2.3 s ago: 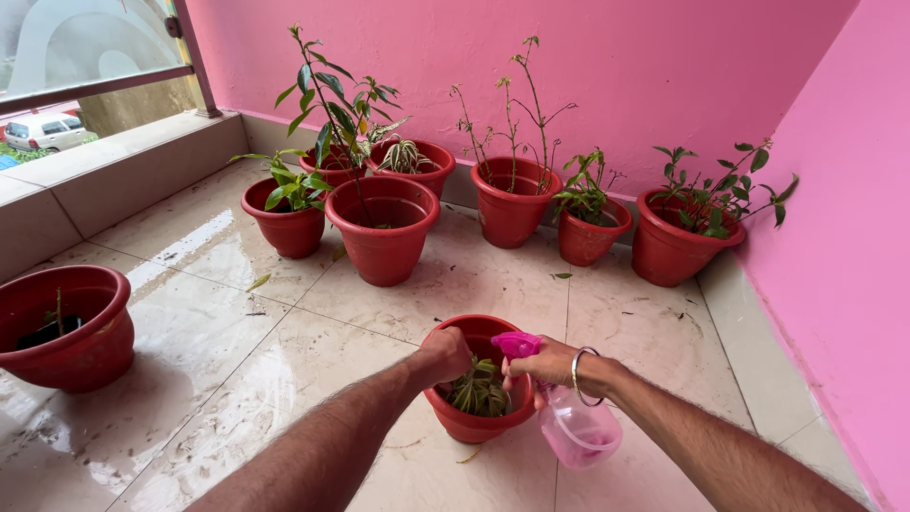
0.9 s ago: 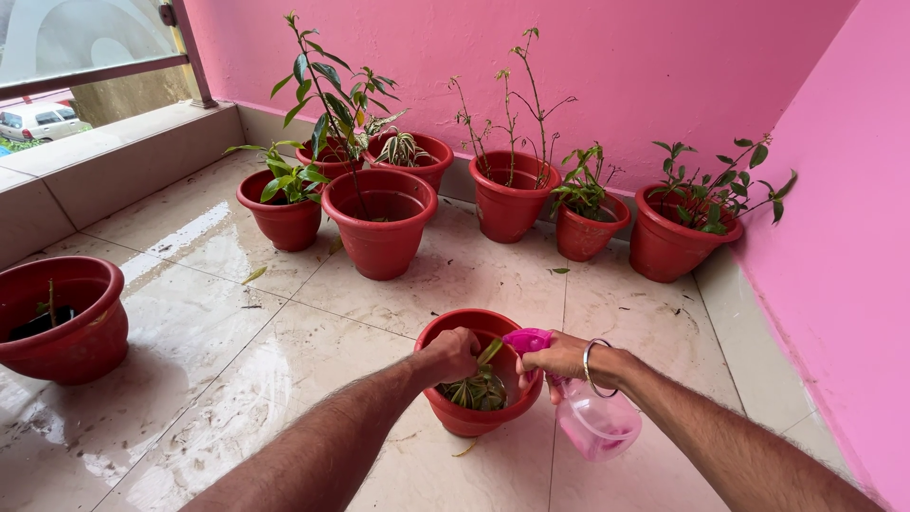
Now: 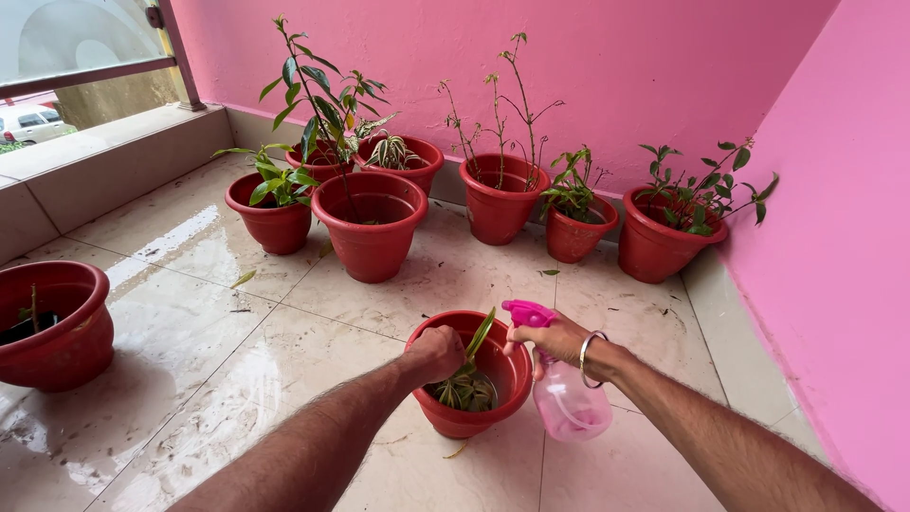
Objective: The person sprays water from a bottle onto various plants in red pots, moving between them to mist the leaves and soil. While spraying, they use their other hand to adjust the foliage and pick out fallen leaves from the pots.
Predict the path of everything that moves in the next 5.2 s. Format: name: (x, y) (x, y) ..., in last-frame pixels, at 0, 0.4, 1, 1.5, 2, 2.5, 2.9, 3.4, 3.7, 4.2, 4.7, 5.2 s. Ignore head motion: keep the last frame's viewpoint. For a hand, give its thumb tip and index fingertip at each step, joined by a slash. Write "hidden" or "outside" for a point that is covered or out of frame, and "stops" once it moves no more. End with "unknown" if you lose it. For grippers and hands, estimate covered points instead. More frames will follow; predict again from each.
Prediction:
pink spray bottle: (562, 380) (566, 383) (564, 404) (563, 406) (562, 408) (560, 406) (555, 403) (558, 401) (557, 399) (553, 400) (558, 405) (569, 408)
small plant with long striped leaves: (464, 384) (463, 384) (460, 381) (465, 378) (467, 374) (470, 375) (478, 374) (478, 371) (480, 370) (477, 371) (472, 365) (477, 363)
left hand: (464, 359)/(461, 360) (457, 357)/(460, 354) (439, 357)/(436, 342) (448, 386)/(434, 378) (455, 363)/(443, 370) (460, 363)/(451, 375) (464, 377)/(470, 369) (466, 379)/(467, 356) (466, 378)/(465, 356) (467, 376)/(469, 360) (454, 367)/(460, 354) (455, 369)/(462, 350)
right hand: (513, 336)/(501, 312) (511, 340)/(509, 335) (499, 374)/(506, 388) (496, 377)/(499, 383) (495, 382)/(498, 391) (496, 380)/(502, 394) (489, 374)/(493, 386) (490, 370)/(497, 383) (492, 366)/(496, 378) (487, 366)/(493, 380) (491, 379)/(491, 383) (501, 385)/(512, 396)

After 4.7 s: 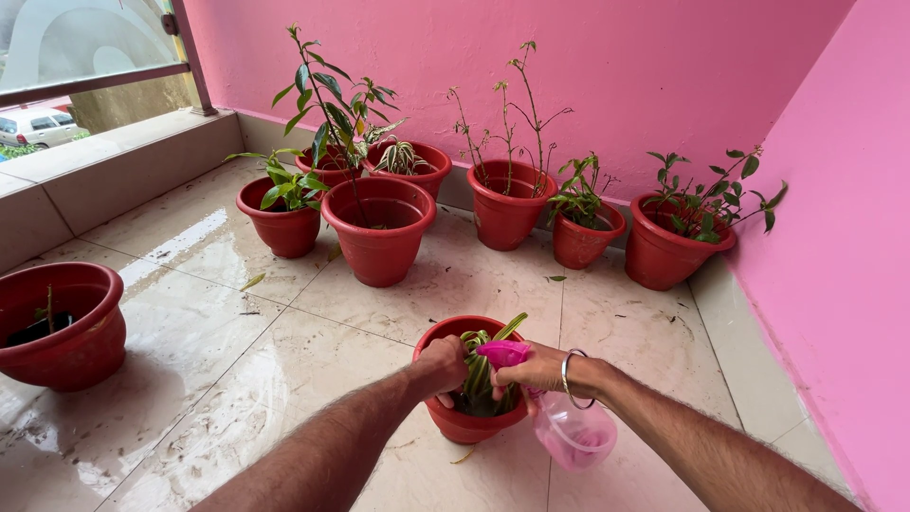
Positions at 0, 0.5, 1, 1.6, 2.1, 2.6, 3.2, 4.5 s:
pink spray bottle: (563, 410) (574, 412) (571, 410) (574, 408) (584, 398) (587, 398) (580, 396) (588, 395)
small plant with long striped leaves: (478, 368) (482, 367) (480, 364) (483, 365) (489, 366) (485, 378) (473, 382) (464, 388)
left hand: (460, 370)/(466, 357) (461, 372)/(468, 353) (461, 376)/(473, 354) (463, 377)/(473, 353) (463, 364)/(469, 338) (463, 355)/(474, 343) (463, 353)/(457, 341) (457, 360)/(461, 354)
right hand: (496, 382)/(497, 386) (506, 388)/(517, 400) (505, 387)/(514, 398) (508, 384)/(516, 394) (521, 366)/(525, 378) (527, 364)/(536, 378) (517, 361)/(522, 372) (534, 356)/(543, 374)

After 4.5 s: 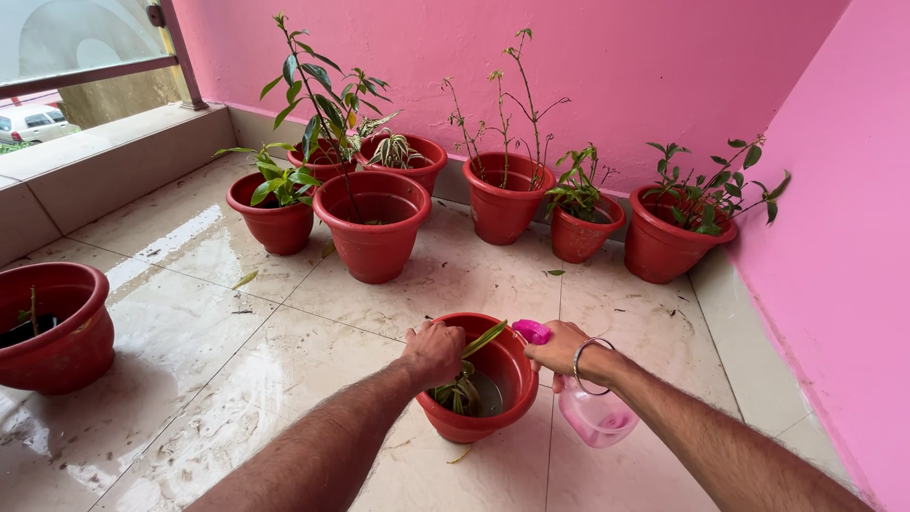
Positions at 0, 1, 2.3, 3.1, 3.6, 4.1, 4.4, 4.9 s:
pink spray bottle: (586, 391) (561, 402) (560, 413) (587, 411) (582, 406) (582, 400) (587, 396) (588, 390)
left hand: (451, 357)/(455, 351) (447, 357)/(446, 348) (455, 359)/(466, 330) (460, 360)/(468, 339) (459, 366)/(469, 339) (457, 361)/(461, 341) (454, 363)/(452, 343) (453, 357)/(450, 349)
right hand: (530, 352)/(539, 370) (496, 364)/(483, 356) (490, 385)/(491, 393) (519, 385)/(522, 397) (513, 378)/(517, 387) (514, 362)/(504, 355) (526, 362)/(525, 370) (524, 349)/(530, 357)

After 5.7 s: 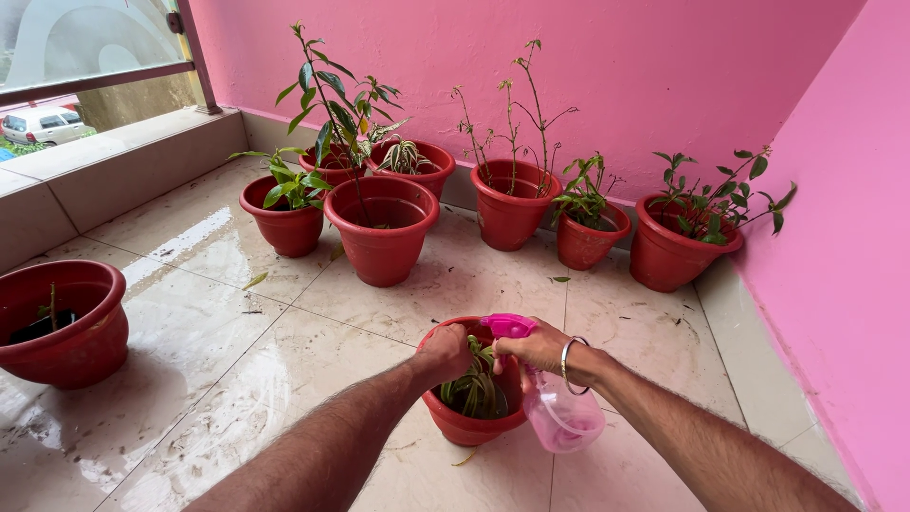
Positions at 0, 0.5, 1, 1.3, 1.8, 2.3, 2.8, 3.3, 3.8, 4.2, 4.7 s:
pink spray bottle: (553, 391) (545, 396) (551, 402) (555, 399) (555, 400) (568, 408) (586, 415) (590, 421) (588, 411) stops
small plant with long striped leaves: (473, 378) (473, 378) (470, 378) (471, 376) (473, 377) (477, 376) (487, 376) (494, 374) (499, 383) stops
left hand: (462, 351)/(460, 346) (466, 345)/(461, 340) (462, 346)/(461, 340) (469, 345)/(462, 337) (472, 350)/(469, 340) (468, 353)/(472, 335) (478, 361)/(486, 340) (482, 368)/(488, 327) (493, 364)/(508, 340) stops
right hand: (497, 349)/(482, 336) (487, 352)/(486, 367) (492, 366)/(490, 372) (494, 362)/(481, 340) (494, 361)/(493, 371) (504, 374)/(503, 380) (520, 386)/(520, 392) (522, 393)/(527, 398) (528, 388)/(536, 390) (520, 385)/(529, 388) (522, 382)/(532, 388)

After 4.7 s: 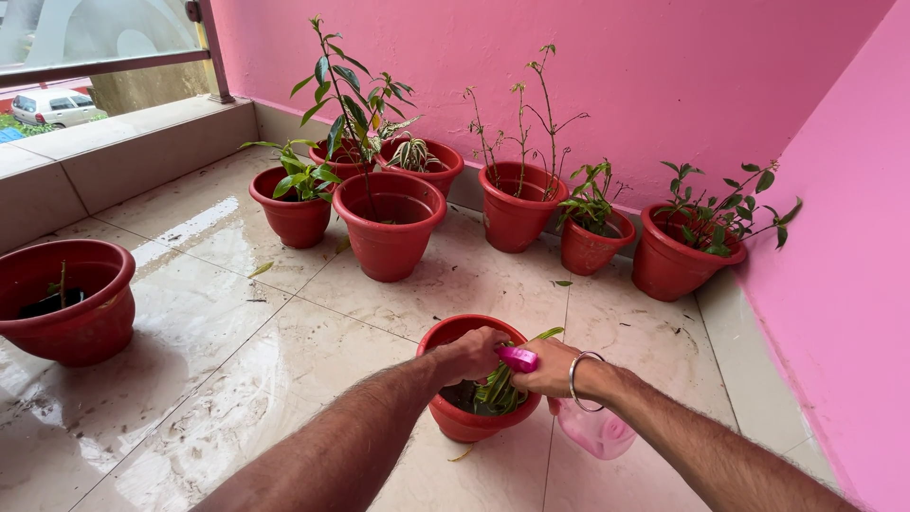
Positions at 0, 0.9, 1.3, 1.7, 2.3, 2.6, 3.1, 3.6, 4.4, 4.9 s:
pink spray bottle: (582, 408) (584, 406) (586, 402) (591, 402) (579, 407) (581, 409) (582, 397) stops
small plant with long striped leaves: (496, 384) (496, 382) (496, 379) (478, 388) (472, 389) (468, 393) (465, 390) stops
left hand: (495, 365)/(510, 343) (487, 358)/(503, 349) (500, 361)/(496, 350) (486, 369)/(468, 353) (467, 361)/(473, 349) (473, 373)/(478, 357) (476, 367)/(467, 353) (468, 357)/(473, 354) stops
right hand: (522, 381)/(531, 387) (520, 374)/(530, 384) (521, 364)/(526, 370) (528, 363)/(532, 372) (516, 367)/(520, 378) (517, 372)/(521, 383) (525, 352)/(526, 363) (527, 346)/(515, 325) stops

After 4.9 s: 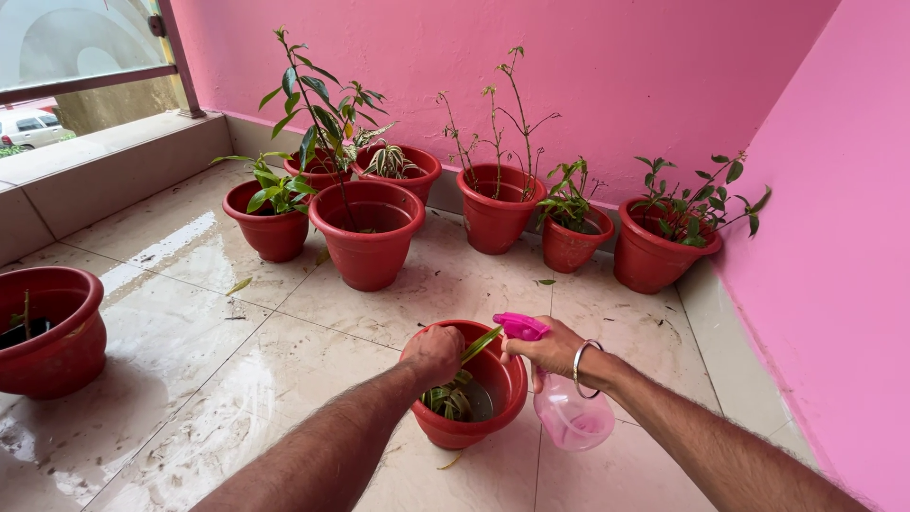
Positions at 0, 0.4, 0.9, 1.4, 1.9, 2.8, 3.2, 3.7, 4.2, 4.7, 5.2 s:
pink spray bottle: (564, 390) (573, 393) (575, 396) (563, 395) (560, 390) (565, 397) (561, 398) (569, 404) (571, 411) (574, 415) (574, 407)
small plant with long striped leaves: (448, 394) (448, 393) (450, 390) (452, 389) (458, 384) (477, 379) (478, 378) (481, 376) (480, 376) (480, 382) (477, 385)
left hand: (450, 357)/(459, 356) (454, 356)/(461, 353) (455, 351)/(459, 350) (434, 358)/(431, 347) (446, 369)/(439, 350) (474, 370)/(464, 345) (471, 376)/(469, 345) (465, 373)/(471, 350) (471, 376)/(470, 359) (471, 381)/(470, 353) (469, 379)/(482, 336)
right hand: (505, 348)/(493, 323) (514, 349)/(522, 360) (509, 352)/(510, 362) (499, 356)/(501, 369) (494, 348)/(497, 359) (500, 353)/(490, 355) (494, 354)/(489, 360) (500, 366)/(505, 378) (500, 384)/(505, 390) (504, 387)/(510, 394) (507, 376)/(510, 386)

